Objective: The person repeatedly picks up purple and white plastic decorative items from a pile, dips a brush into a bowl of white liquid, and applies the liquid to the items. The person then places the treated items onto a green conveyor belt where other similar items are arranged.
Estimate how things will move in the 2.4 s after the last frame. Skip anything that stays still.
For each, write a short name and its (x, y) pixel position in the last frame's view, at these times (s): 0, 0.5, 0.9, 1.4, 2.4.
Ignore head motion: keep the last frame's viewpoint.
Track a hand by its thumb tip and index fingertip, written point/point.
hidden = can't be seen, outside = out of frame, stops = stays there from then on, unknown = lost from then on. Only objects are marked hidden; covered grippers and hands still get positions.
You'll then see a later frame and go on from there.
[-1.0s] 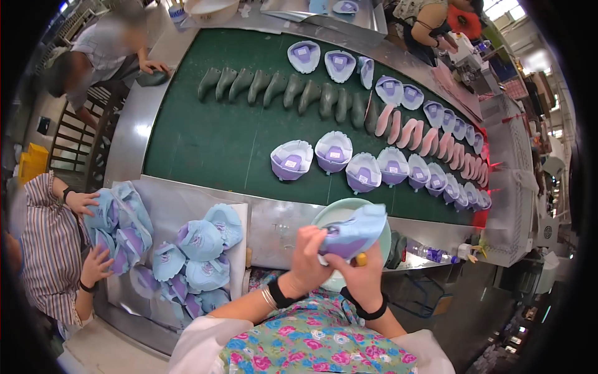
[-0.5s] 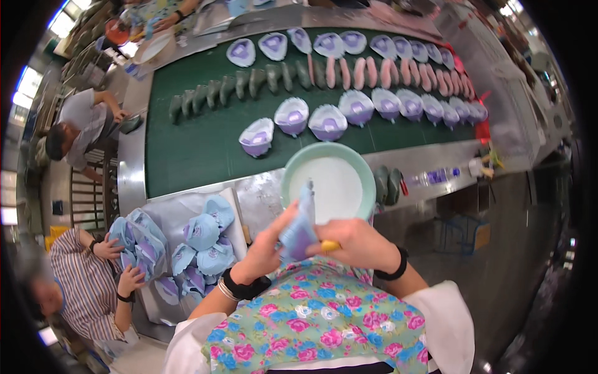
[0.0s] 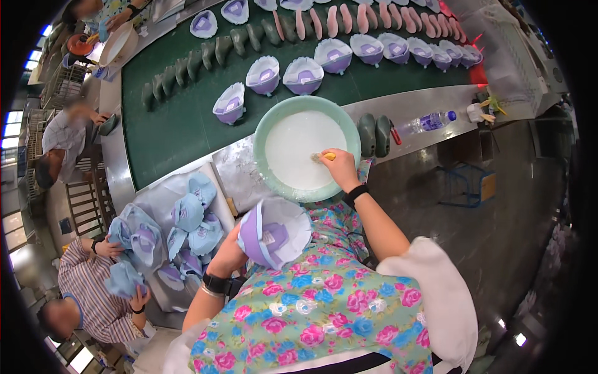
blue and purple shoe upper: (275, 233) (286, 197) (281, 175) (271, 173) (197, 129)
yellow-handled brush: (325, 156) (317, 165) (340, 176) (352, 163) (322, 167)
left hand: (260, 236)/(264, 218) (271, 198)/(273, 179) (267, 186)/(265, 164) (249, 175)/(258, 171) (200, 138)/(195, 130)
right hand: (321, 157)/(324, 156) (318, 168)/(318, 158) (332, 172)/(338, 177) (344, 162)/(348, 159) (322, 162)/(327, 165)

